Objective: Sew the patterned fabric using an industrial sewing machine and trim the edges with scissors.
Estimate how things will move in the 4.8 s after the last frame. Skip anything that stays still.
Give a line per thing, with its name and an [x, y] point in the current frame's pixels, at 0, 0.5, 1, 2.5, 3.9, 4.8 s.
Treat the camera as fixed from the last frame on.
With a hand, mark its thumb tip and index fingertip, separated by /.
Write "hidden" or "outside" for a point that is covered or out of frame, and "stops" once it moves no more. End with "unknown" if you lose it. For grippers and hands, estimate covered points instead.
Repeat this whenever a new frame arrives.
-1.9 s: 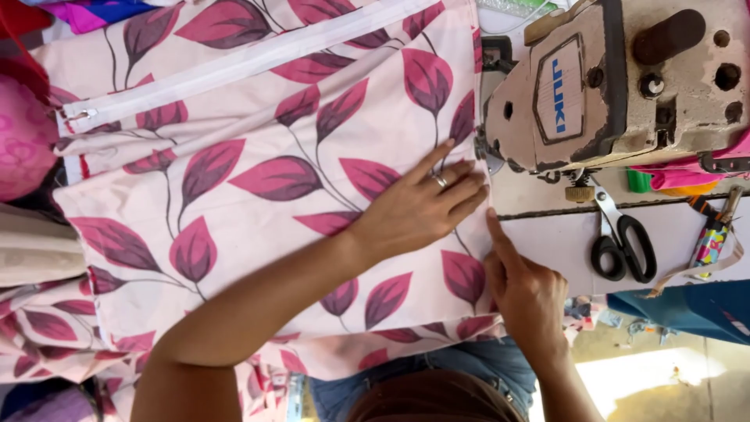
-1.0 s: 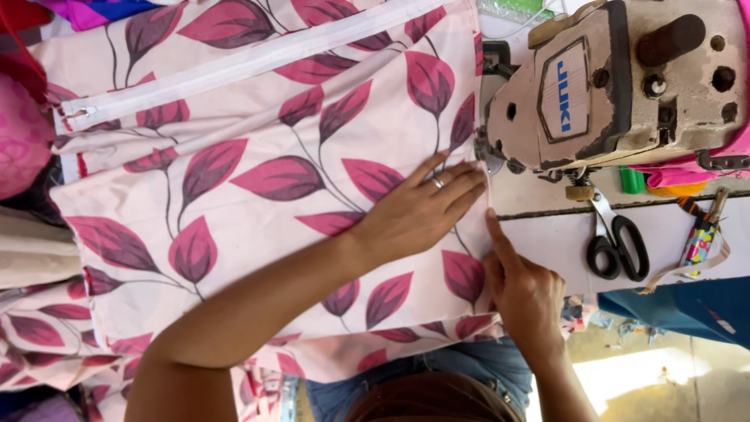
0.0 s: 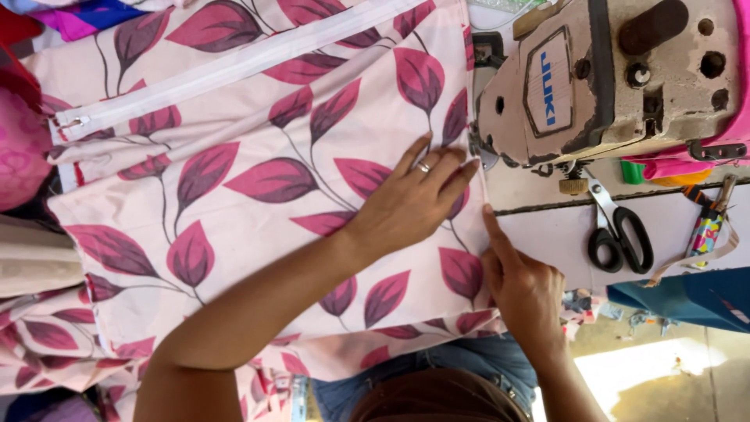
pink leaf-patterned fabric with white zipper: [281, 190] [283, 189] [281, 191] [303, 192] [277, 221] [282, 196]
left hand: [462, 185]/[473, 167] [467, 183]/[481, 168] [468, 190]/[480, 178] [480, 196]/[488, 189] [446, 174]/[465, 148] [447, 238]/[476, 211]
right hand: [496, 250]/[484, 215] [494, 251]/[480, 216] [494, 251]/[478, 216] [491, 250]/[485, 209] [498, 248]/[486, 221] [483, 234]/[488, 207]

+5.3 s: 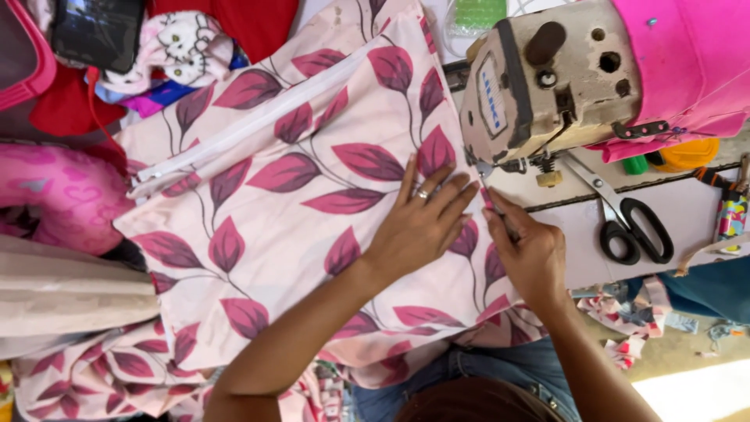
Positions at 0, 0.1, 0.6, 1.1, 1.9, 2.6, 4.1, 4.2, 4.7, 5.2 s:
left hand: [470, 216]/[478, 186] [470, 218]/[479, 187] [472, 221]/[484, 193] [473, 223]/[486, 194] [473, 224]/[484, 197] [473, 222]/[481, 199] [469, 194]/[483, 183] [481, 188]/[488, 184] [485, 195]/[490, 198] [483, 192]/[485, 193]
right hand: [484, 217]/[484, 193] [485, 221]/[489, 196] [493, 217]/[493, 192] [496, 217]/[491, 193] [489, 219]/[491, 202] [492, 207]/[496, 211] [495, 218]/[490, 201] [496, 220]/[492, 203] [493, 221]/[492, 208] [486, 216]/[491, 210]

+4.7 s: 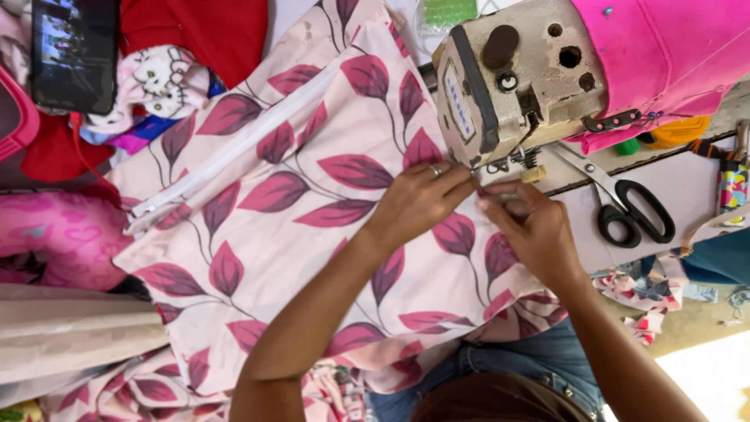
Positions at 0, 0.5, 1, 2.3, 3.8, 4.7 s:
pink leaf-patterned fabric with white zipper: [295, 217] [290, 218] [287, 218] [277, 216] [282, 219] [299, 228]
left hand: [469, 182]/[474, 185] [466, 179]/[468, 180] [454, 184]/[454, 185] [439, 194]/[448, 185] [446, 184]/[450, 181] [431, 207]/[439, 183]
right hand: [480, 207]/[478, 194] [474, 203]/[478, 196] [477, 202]/[473, 190] [468, 201]/[466, 198] [471, 206]/[461, 189] [474, 213]/[478, 189]

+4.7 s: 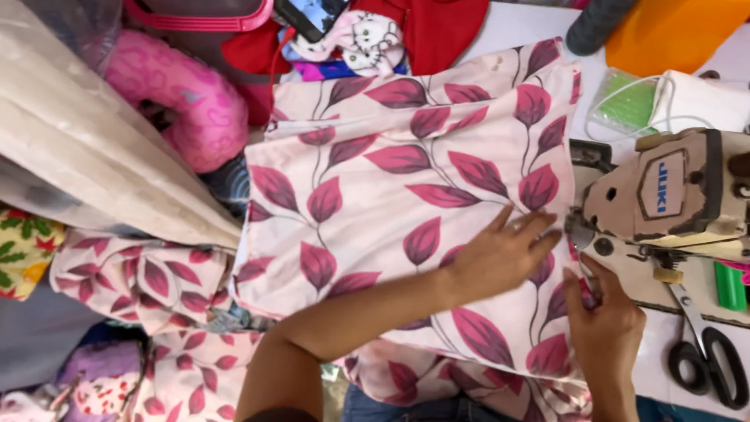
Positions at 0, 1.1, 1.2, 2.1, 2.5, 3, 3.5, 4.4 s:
pink leaf-patterned fabric with white zipper: [404, 205] [432, 192] [432, 192] [428, 189] [431, 186] [423, 183] stops
left hand: [537, 249]/[557, 233] [589, 258]/[596, 267] [586, 259]/[591, 268] [583, 249]/[584, 248] [575, 245]/[579, 251] [574, 256]/[575, 260] [585, 234]/[589, 240] [594, 234]/[590, 237]
right hand: [568, 275]/[582, 257] [592, 306]/[588, 282] [590, 307]/[584, 285] [573, 282]/[574, 280] [578, 281]/[582, 278] [579, 278]/[577, 264] [581, 276]/[577, 264] [573, 261]/[570, 266]

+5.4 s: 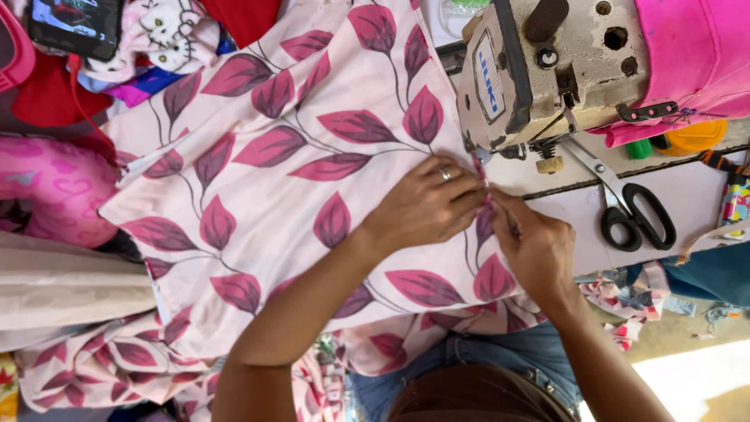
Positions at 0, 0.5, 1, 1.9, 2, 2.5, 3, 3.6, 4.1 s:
pink leaf-patterned fabric with white zipper: [305, 188] [301, 187] [298, 190] [291, 192] stops
left hand: [484, 209]/[481, 201] [462, 190]/[469, 184] [462, 187]/[475, 179] [459, 185]/[470, 178] [458, 184]/[470, 179] [454, 180]/[465, 179] [456, 179]/[467, 178] [458, 177]/[468, 174] [462, 175]/[466, 173]
right hand: [496, 211]/[489, 199] [504, 218]/[485, 193] [503, 223]/[488, 197] [494, 225]/[482, 197] [494, 225]/[482, 196] [492, 224]/[481, 196] [493, 221]/[481, 193] [496, 220]/[482, 191] [493, 208]/[480, 181]

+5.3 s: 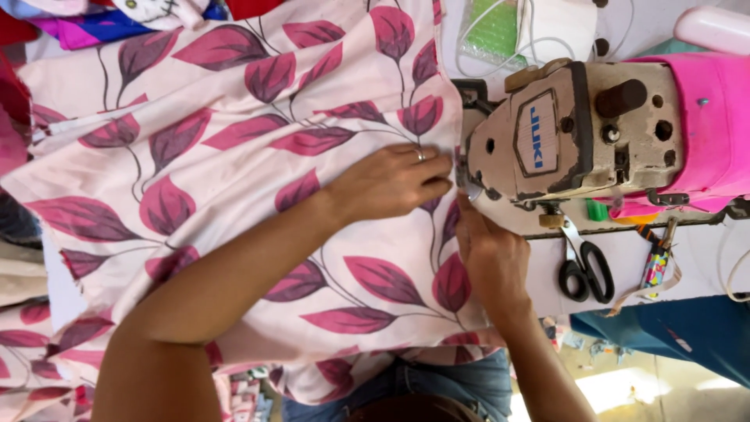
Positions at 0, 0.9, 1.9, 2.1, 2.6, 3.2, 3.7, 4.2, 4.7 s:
pink leaf-patterned fabric with white zipper: [270, 176] [298, 181] [288, 170] [287, 168] [288, 167] [293, 166] [290, 166] [290, 166] [304, 170]
left hand: [448, 182]/[448, 186] [387, 241]/[390, 188] [458, 240]/[470, 226] [492, 263]/[498, 257] [472, 310]/[471, 304] [470, 305]/[472, 304] [468, 306]/[470, 309] [466, 304]/[468, 307] [471, 309]/[501, 308]
right hand: [468, 214]/[461, 190] [477, 236]/[490, 221] [486, 296]/[485, 278] [479, 312]/[480, 308] [476, 328]/[476, 323] [469, 321]/[471, 318] [465, 324]/[460, 319] [466, 324]/[461, 320] [471, 316]/[482, 317]

